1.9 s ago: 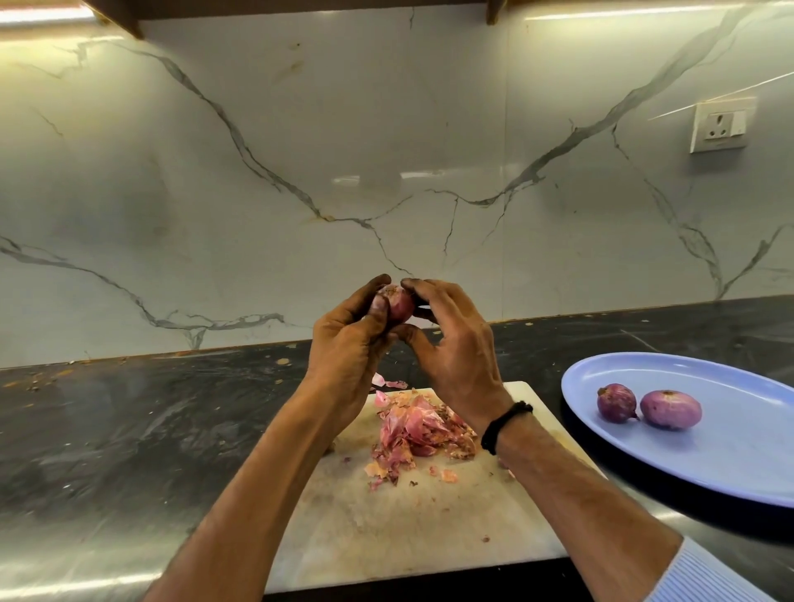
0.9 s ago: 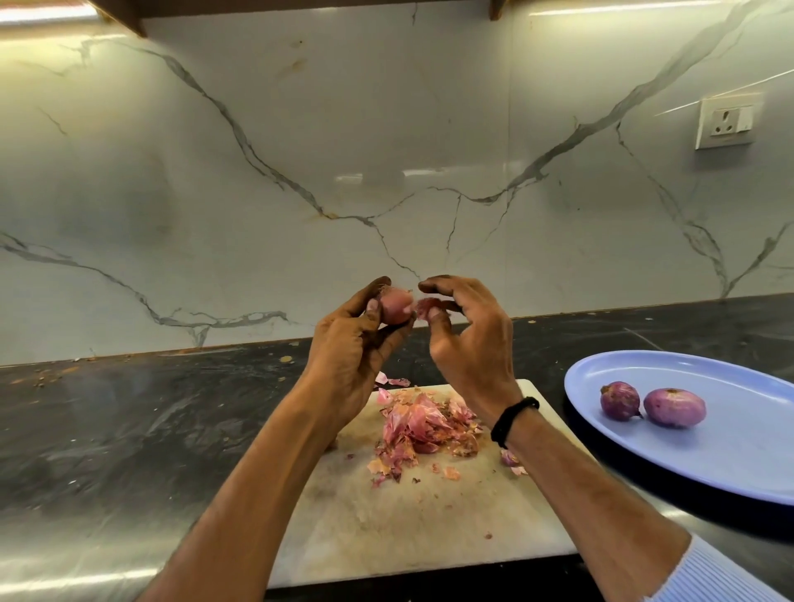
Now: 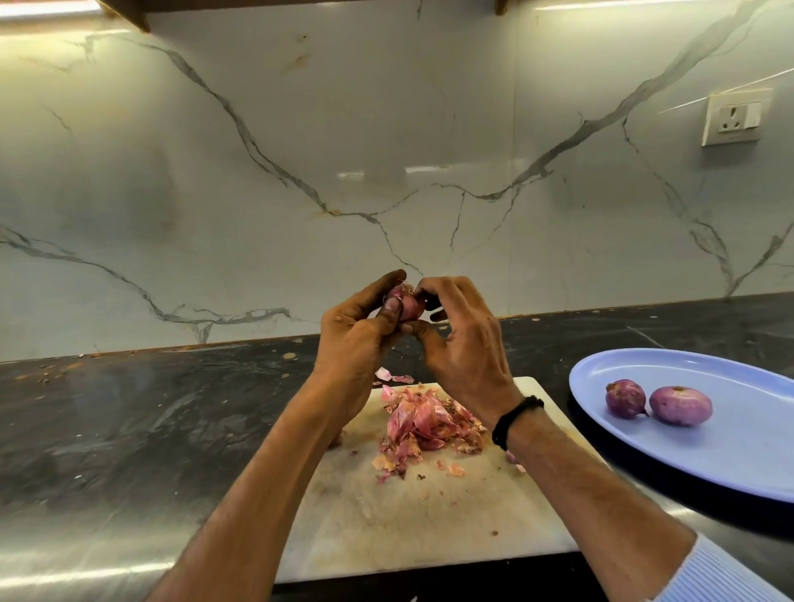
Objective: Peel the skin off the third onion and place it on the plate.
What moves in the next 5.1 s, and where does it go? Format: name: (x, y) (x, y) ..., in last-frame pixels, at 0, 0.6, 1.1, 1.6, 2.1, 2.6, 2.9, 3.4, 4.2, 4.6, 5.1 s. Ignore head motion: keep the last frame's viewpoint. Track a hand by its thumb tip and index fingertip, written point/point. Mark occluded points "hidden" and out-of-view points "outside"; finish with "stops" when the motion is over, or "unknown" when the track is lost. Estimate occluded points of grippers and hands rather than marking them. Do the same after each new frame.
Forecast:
small red onion: (404, 303) (405, 310) (396, 300) (406, 307) (387, 299) (400, 308) (400, 310) (393, 305) (396, 310) (388, 303) (396, 306)
left hand: (396, 305)/(403, 278) (406, 309)/(405, 282) (389, 304)/(393, 278) (396, 307)/(401, 286) (365, 289)/(384, 277) (381, 300)/(403, 280) (382, 302)/(405, 284) (370, 294)/(390, 281) (379, 293)/(395, 288) (367, 288)/(386, 288) (381, 288)/(397, 290)
right hand: (410, 321)/(418, 293) (417, 323)/(417, 306) (424, 299)/(424, 279) (433, 302)/(431, 298) (428, 320)/(429, 282) (406, 325)/(411, 293) (408, 324)/(411, 302) (422, 304)/(428, 303) (413, 318)/(415, 291) (421, 319)/(422, 311) (418, 309)/(417, 296)

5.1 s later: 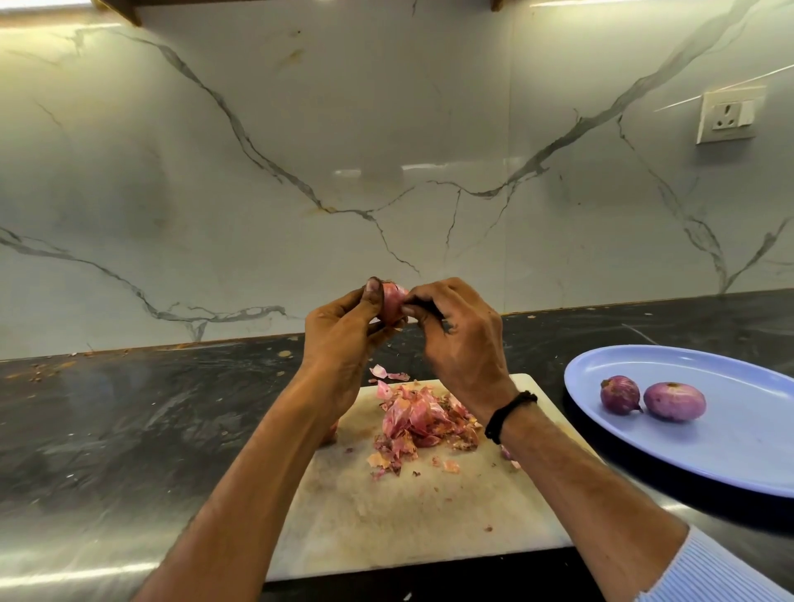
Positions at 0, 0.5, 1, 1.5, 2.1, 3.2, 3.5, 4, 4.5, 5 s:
small red onion: (391, 303) (381, 298) (386, 301) (389, 307) (378, 303) (387, 326) (408, 309) (413, 298) (417, 305) (419, 310)
left hand: (375, 285)/(391, 286) (356, 280)/(374, 290) (364, 272)/(390, 302) (371, 278)/(394, 304) (356, 275)/(382, 300) (361, 284)/(381, 319) (381, 297)/(395, 282) (401, 294)/(399, 276) (401, 304)/(400, 284) (401, 311)/(403, 292)
right hand: (413, 306)/(412, 293) (406, 311)/(413, 292) (400, 317)/(405, 295) (403, 320)/(404, 290) (404, 317)/(410, 313) (383, 342)/(386, 295) (396, 325)/(405, 283) (430, 286)/(409, 282) (432, 282)/(407, 286) (432, 284)/(407, 294)

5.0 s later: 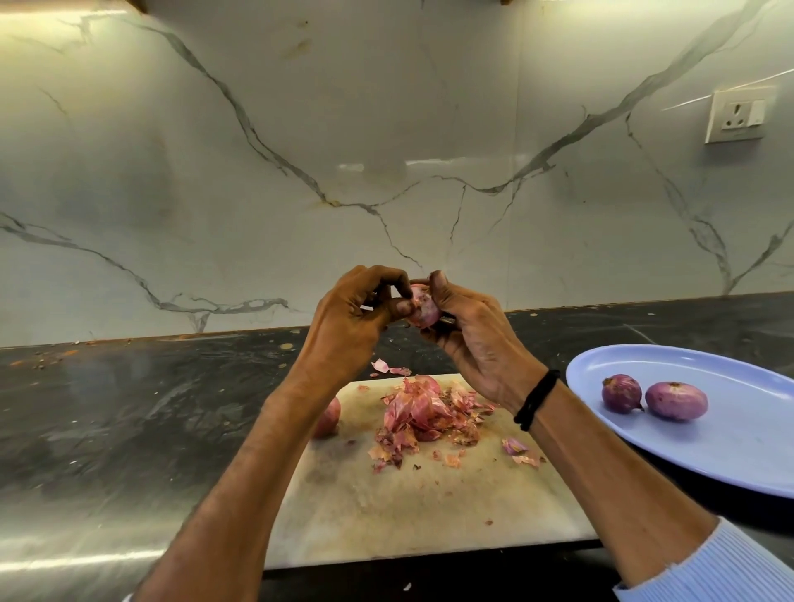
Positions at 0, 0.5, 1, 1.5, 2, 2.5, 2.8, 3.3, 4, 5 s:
left hand: (405, 305)/(408, 285) (409, 304)/(417, 284) (413, 301)/(419, 281) (414, 304)/(423, 285) (413, 305)/(427, 289) (417, 296)/(419, 274) (400, 296)/(408, 286) (405, 289)/(406, 267) (399, 288)/(394, 272) (370, 300)/(366, 295)
right hand: (436, 279)/(411, 288) (440, 272)/(411, 292) (438, 272)/(411, 293) (440, 273)/(413, 296) (437, 275)/(411, 298) (440, 271)/(415, 295) (438, 271)/(412, 294) (438, 275)/(424, 279) (434, 279)/(427, 276) (447, 287)/(427, 286)

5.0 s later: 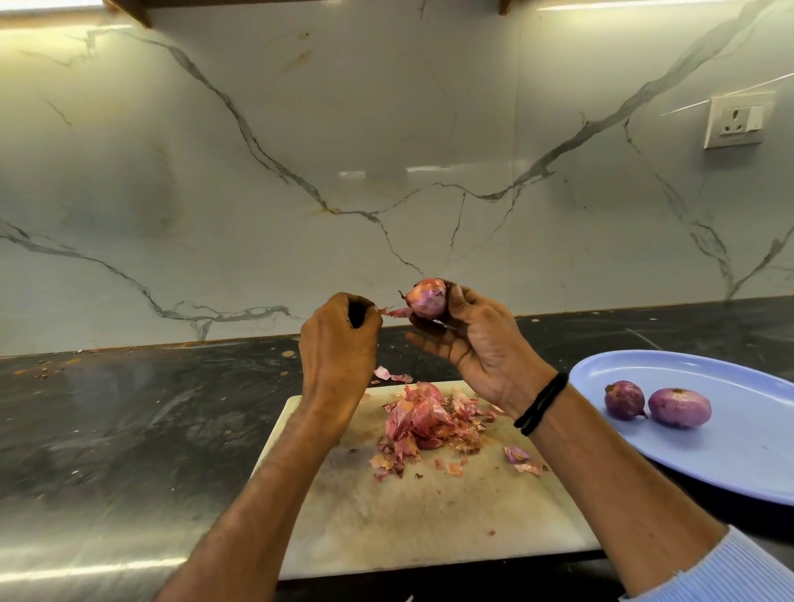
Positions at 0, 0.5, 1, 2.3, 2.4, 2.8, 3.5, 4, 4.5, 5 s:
left hand: (371, 308)/(367, 303) (387, 306)/(387, 296) (408, 308)/(411, 284) (393, 296)/(403, 292) (395, 298)/(406, 291) (408, 303)/(407, 291) (411, 307)/(403, 304) (399, 300)/(399, 312) (380, 314)/(396, 323) (400, 303)/(400, 293)
right hand: (448, 295)/(428, 293) (442, 292)/(426, 291) (440, 287)/(418, 293) (447, 285)/(423, 292) (444, 289)/(424, 288) (437, 293)/(434, 280) (424, 306)/(425, 286) (430, 299)/(424, 285) (443, 294)/(433, 282) (444, 293)/(431, 284)

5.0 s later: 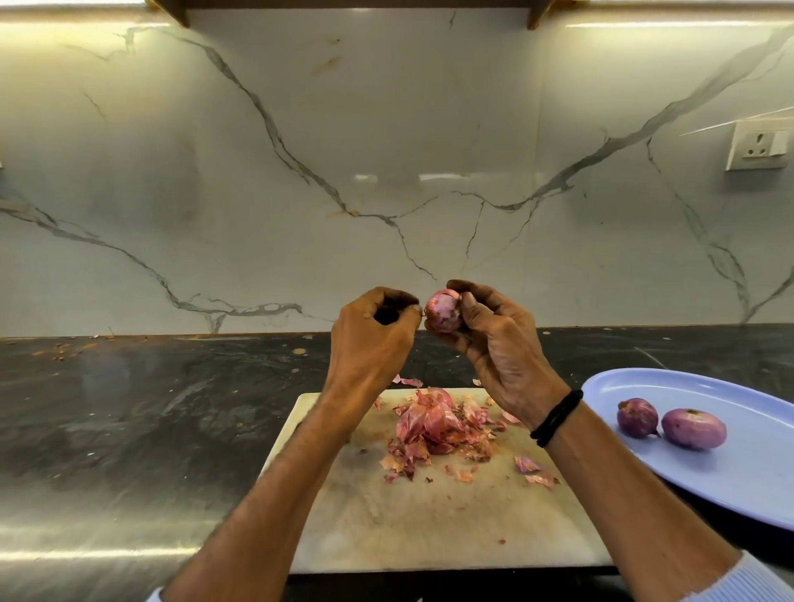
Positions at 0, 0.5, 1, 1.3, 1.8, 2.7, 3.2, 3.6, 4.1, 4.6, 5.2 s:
left hand: (419, 307)/(420, 298) (440, 311)/(429, 298) (439, 312)/(423, 303) (441, 316)/(426, 307) (424, 313)/(419, 301) (432, 314)/(420, 301) (431, 312)/(412, 310) (381, 309)/(392, 333) (405, 313)/(413, 338) (378, 321)/(407, 309) (383, 327)/(407, 310)
right hand: (463, 301)/(450, 290) (464, 301)/(454, 291) (452, 306)/(448, 295) (450, 309)/(445, 299) (459, 306)/(448, 295) (454, 308)/(446, 300) (449, 309)/(437, 302) (462, 301)/(445, 297) stops

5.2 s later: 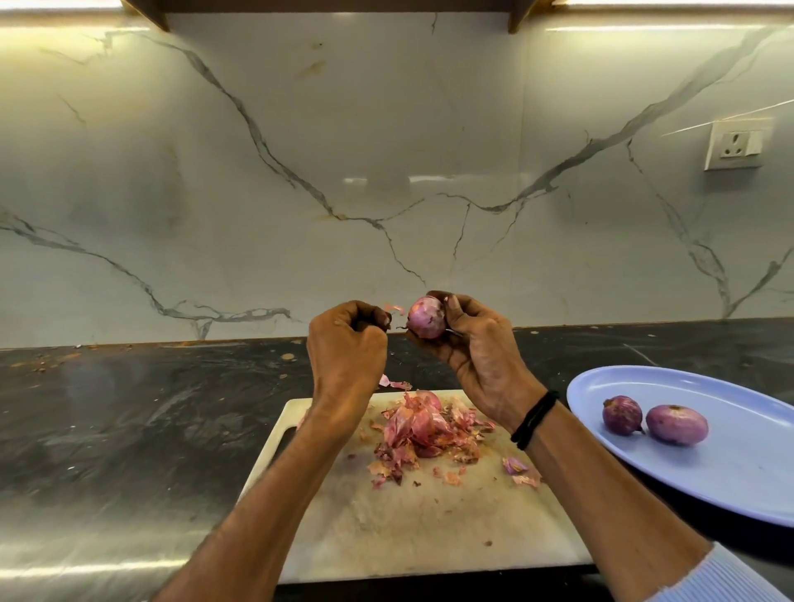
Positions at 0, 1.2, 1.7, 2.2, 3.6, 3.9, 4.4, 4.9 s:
small red onion: (427, 318) (434, 321) (437, 317) (437, 318) (421, 308) (405, 306) stops
left hand: (369, 331)/(391, 314) (412, 324)/(419, 296) (421, 312)/(427, 291) (422, 312)/(424, 290) (408, 301)/(429, 298) (390, 296)/(407, 294) (410, 304)/(409, 287) (400, 300)/(406, 291)
right hand: (446, 303)/(428, 300) (453, 297)/(433, 301) (456, 292)/(429, 301) (456, 290)/(428, 299) (448, 293)/(427, 295) (409, 323)/(426, 293) (430, 310)/(435, 300) (424, 319)/(422, 309)

